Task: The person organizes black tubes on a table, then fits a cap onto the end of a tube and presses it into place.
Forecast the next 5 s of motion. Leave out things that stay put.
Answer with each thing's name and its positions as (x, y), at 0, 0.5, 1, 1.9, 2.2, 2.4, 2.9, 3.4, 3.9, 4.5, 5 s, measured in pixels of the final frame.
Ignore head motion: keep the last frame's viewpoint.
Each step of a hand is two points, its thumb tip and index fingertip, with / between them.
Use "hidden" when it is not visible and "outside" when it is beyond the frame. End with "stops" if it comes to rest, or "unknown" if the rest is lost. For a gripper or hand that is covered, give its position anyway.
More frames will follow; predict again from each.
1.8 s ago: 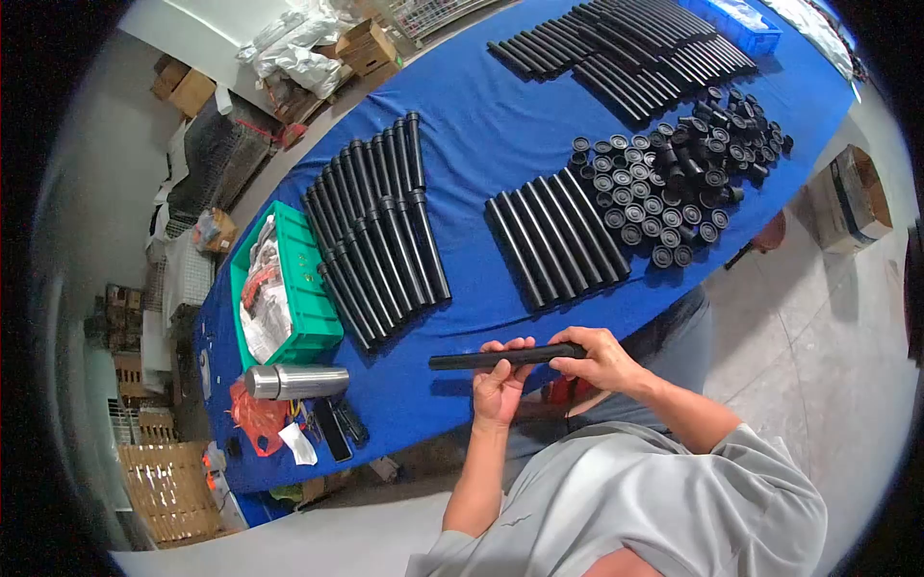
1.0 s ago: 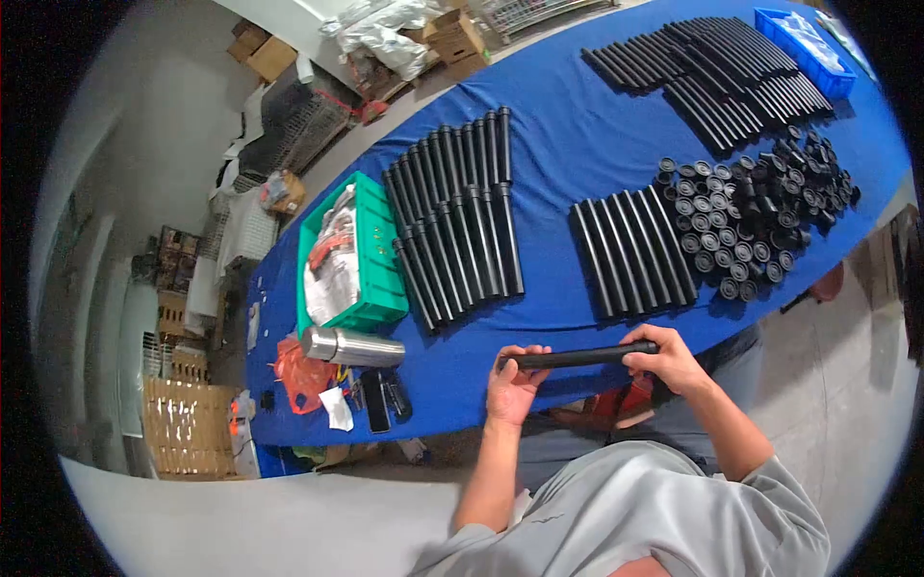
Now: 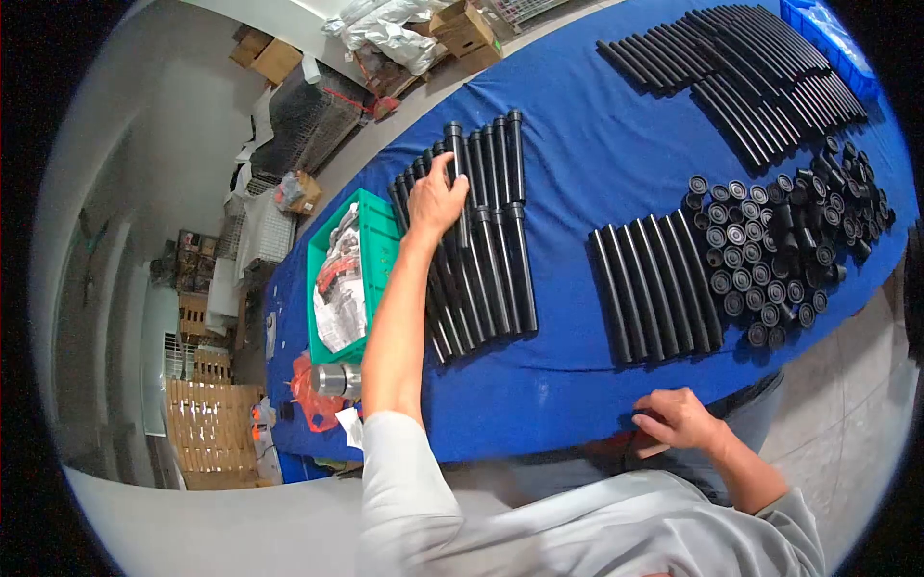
black plastic tube: (612, 296) (612, 296) (612, 296) (596, 302) (579, 310) (582, 346) stops
left hand: (462, 178)/(449, 156) (470, 158)/(459, 142) (481, 162)/(465, 153) (604, 315)/(592, 298) (595, 320)/(585, 293) (597, 355)/(589, 328) stops
right hand: (637, 426)/(639, 410) (638, 419)/(640, 408) (637, 418)/(640, 410) (637, 422)/(640, 411) (636, 424)/(640, 412) (635, 426)/(640, 415) (634, 439)/(633, 430) (628, 432)/(624, 428) (679, 376)/(674, 351) (738, 389)/(747, 386) (733, 317)/(736, 288)

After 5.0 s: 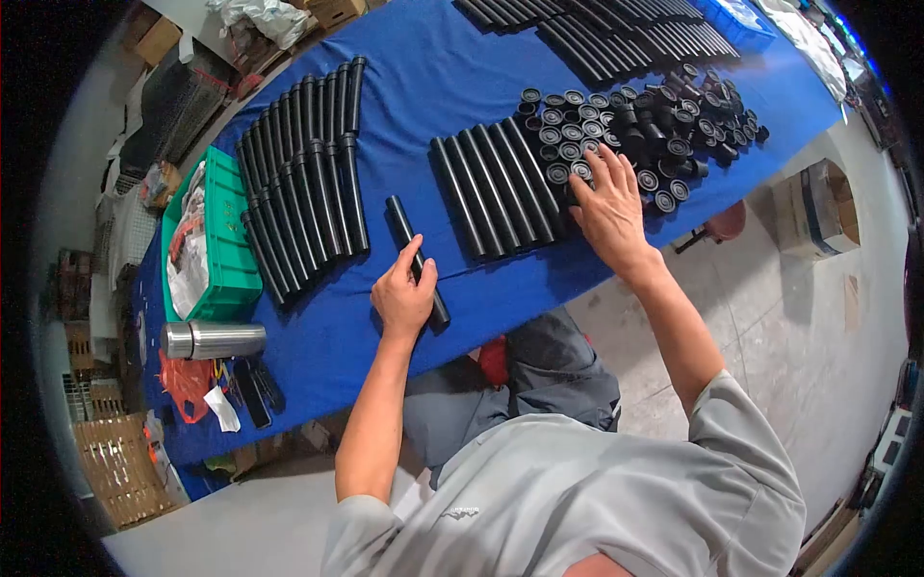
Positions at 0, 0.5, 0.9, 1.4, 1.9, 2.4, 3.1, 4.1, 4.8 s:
black plastic tube: (419, 258) (419, 260) (420, 259) (423, 257) (419, 335) (431, 329) (429, 326) (430, 321) (386, 329)
left hand: (429, 261)/(416, 235) (428, 262)/(416, 239) (428, 262)/(417, 238) (424, 263)/(423, 250) (422, 333)/(407, 314) (420, 337)/(413, 313) (417, 341)/(413, 308) (416, 344)/(412, 317) (383, 329)/(375, 311)
right hand: (579, 206)/(576, 176) (583, 270)/(585, 241) (585, 273)/(601, 232) (472, 294)/(467, 283) (432, 352)/(408, 315) (440, 332)/(427, 304) (443, 332)/(436, 305) (441, 322)/(433, 303) (438, 346)/(418, 299)

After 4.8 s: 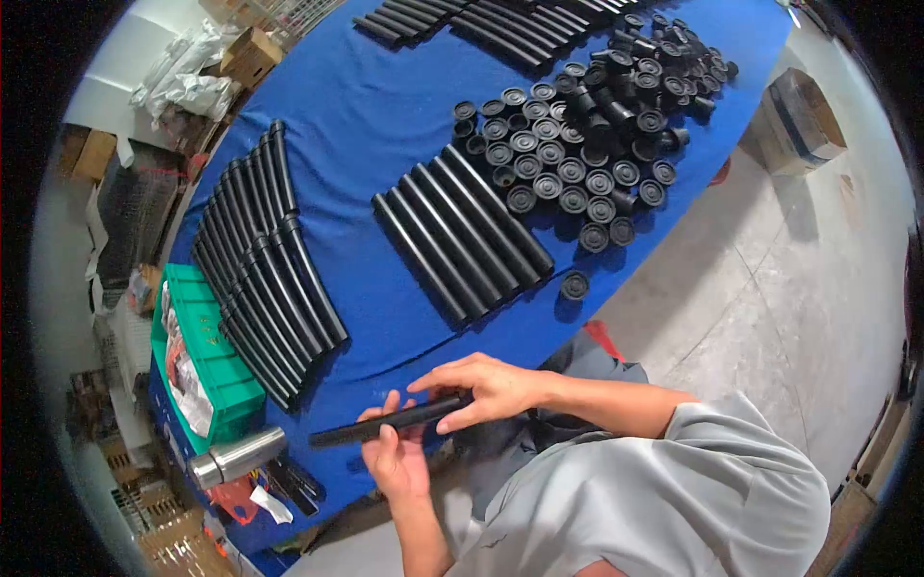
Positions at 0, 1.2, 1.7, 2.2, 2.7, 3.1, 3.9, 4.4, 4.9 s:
black plastic tube: (390, 421) (417, 408) (417, 411) (389, 398) (378, 398) (371, 401) (380, 400) stops
round black end cap: (575, 286) (575, 286) (575, 286) (575, 286) (563, 302) (452, 365) (457, 370) (458, 372) (465, 369)
left hand: (386, 428)/(373, 407) (413, 422)/(406, 399) (421, 445)/(409, 428) (392, 405)/(391, 380) (411, 403)/(391, 374) (391, 403)/(374, 383) (407, 393)/(390, 379) (393, 409)/(388, 381) (399, 408)/(393, 380)
right hand: (444, 434)/(410, 389) (450, 408)/(420, 387) (441, 415)/(432, 388) (483, 393)/(479, 352) (568, 318)/(550, 279) (447, 388)/(438, 356) (453, 389)/(439, 361) (444, 397)/(433, 363) (443, 396)/(440, 368)

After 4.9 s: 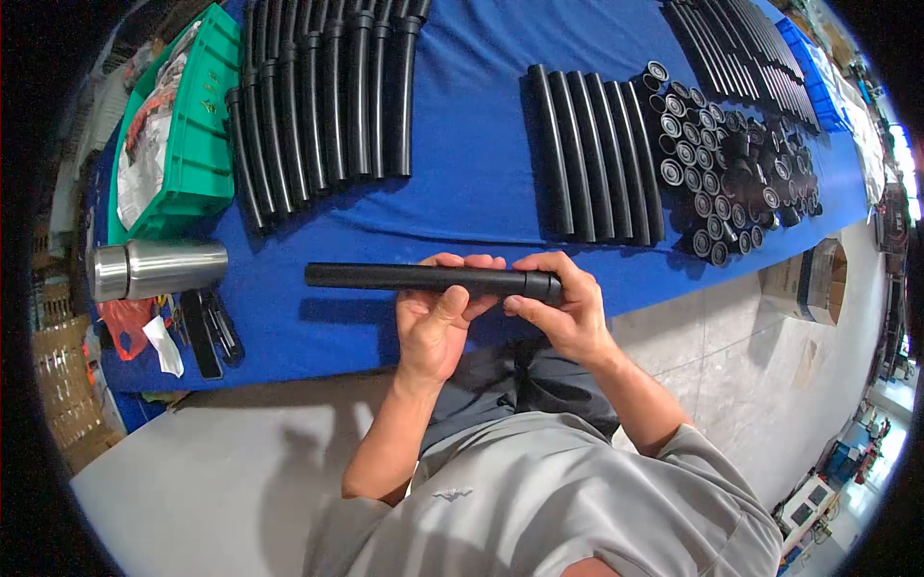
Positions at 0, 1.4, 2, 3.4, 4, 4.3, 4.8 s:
black plastic tube: (430, 278) (439, 281) (447, 285) (453, 287) (455, 286) (451, 287) (460, 290)
round black end cap: (543, 287) (540, 288) (536, 293) (545, 297) (547, 298) (543, 296) (553, 318)
left hand: (458, 293)/(458, 255) (451, 291)/(441, 262) (438, 295)/(432, 263) (449, 296)/(440, 265) (449, 297)/(439, 263) (449, 294)/(443, 259) (443, 292)/(438, 262)
right hand: (506, 304)/(516, 271) (508, 305)/(516, 272) (514, 311)/(520, 276) (522, 316)/(522, 280) (522, 313)/(526, 277) (517, 308)/(523, 273) (522, 333)/(533, 287)

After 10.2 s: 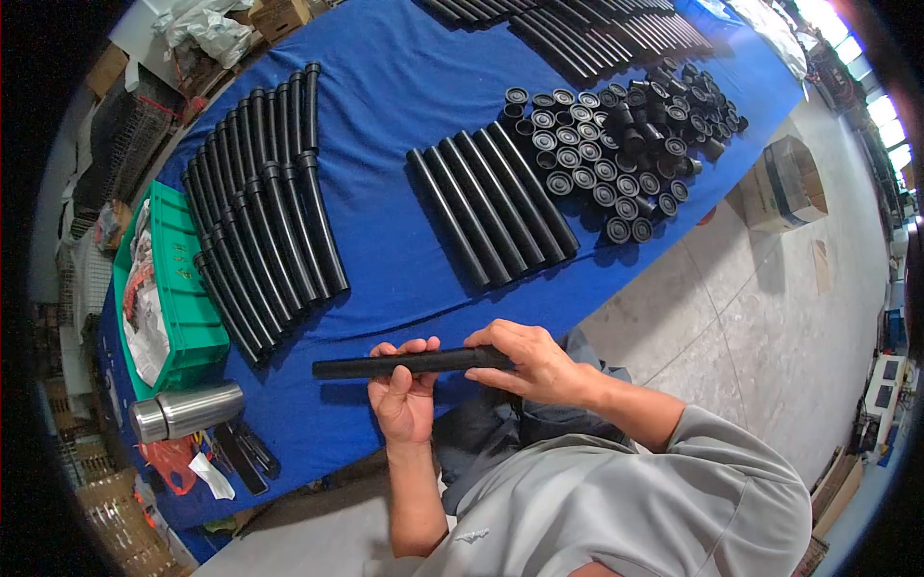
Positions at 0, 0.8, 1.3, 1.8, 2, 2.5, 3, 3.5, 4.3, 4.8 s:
black plastic tube: (411, 364) (411, 363) (408, 364) (404, 365) (405, 369) (419, 380) (340, 292) (276, 111) stops
round black end cap: (495, 356) (496, 353) (493, 353) (494, 353) (492, 355) (500, 353) (383, 225) (279, 65) (274, 78) (275, 75)
left hand: (401, 371)/(389, 347) (402, 370)/(387, 346) (400, 371)/(387, 350) (403, 371)/(388, 351) (404, 376)/(390, 353) (367, 402)/(345, 376) (340, 341)/(318, 314) (280, 101)/(272, 83) (283, 111)/(269, 99) (427, 231)/(420, 191)
right hand: (474, 376)/(471, 343) (470, 373)/(468, 338) (469, 375)/(462, 343) (468, 370)/(463, 339) (472, 372)/(464, 343) (481, 372)/(469, 347) (482, 376)/(460, 304) (484, 360)/(462, 324) (481, 356)/(463, 331) (482, 363)/(466, 341)

